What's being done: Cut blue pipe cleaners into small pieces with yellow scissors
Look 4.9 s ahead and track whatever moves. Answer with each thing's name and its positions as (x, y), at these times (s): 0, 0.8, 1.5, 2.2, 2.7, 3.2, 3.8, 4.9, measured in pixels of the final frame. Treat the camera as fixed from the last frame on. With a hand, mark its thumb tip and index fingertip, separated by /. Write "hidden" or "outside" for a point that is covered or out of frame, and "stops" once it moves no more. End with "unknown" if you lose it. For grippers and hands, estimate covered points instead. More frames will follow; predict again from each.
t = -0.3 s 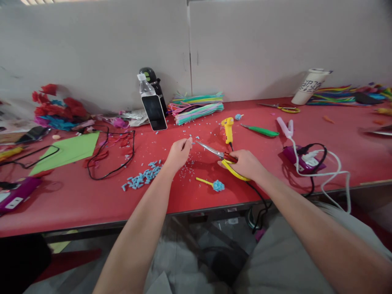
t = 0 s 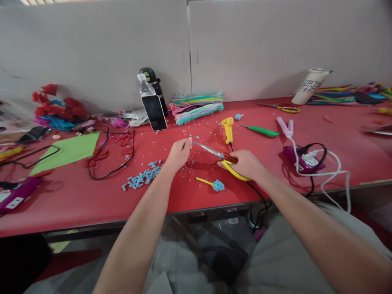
left hand: (193, 139)/(188, 151) (192, 138)/(190, 150) (190, 138)/(187, 152) (190, 140)/(187, 153) (191, 140)/(189, 152) (192, 140)/(190, 152) (192, 140)/(190, 152) (151, 136)/(150, 137)

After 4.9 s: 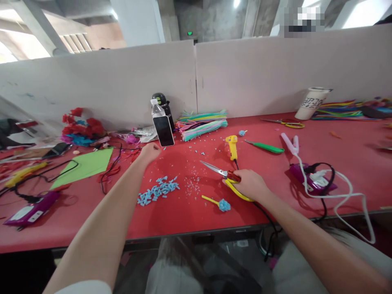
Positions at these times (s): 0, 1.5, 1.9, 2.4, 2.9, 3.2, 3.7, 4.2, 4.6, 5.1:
left hand: (160, 152)/(160, 153) (197, 164)/(195, 167) (195, 160)/(192, 170) (197, 160)/(195, 172) (198, 160)/(197, 171) (197, 159)/(197, 169) (200, 158)/(199, 168) (198, 160)/(196, 169) stops

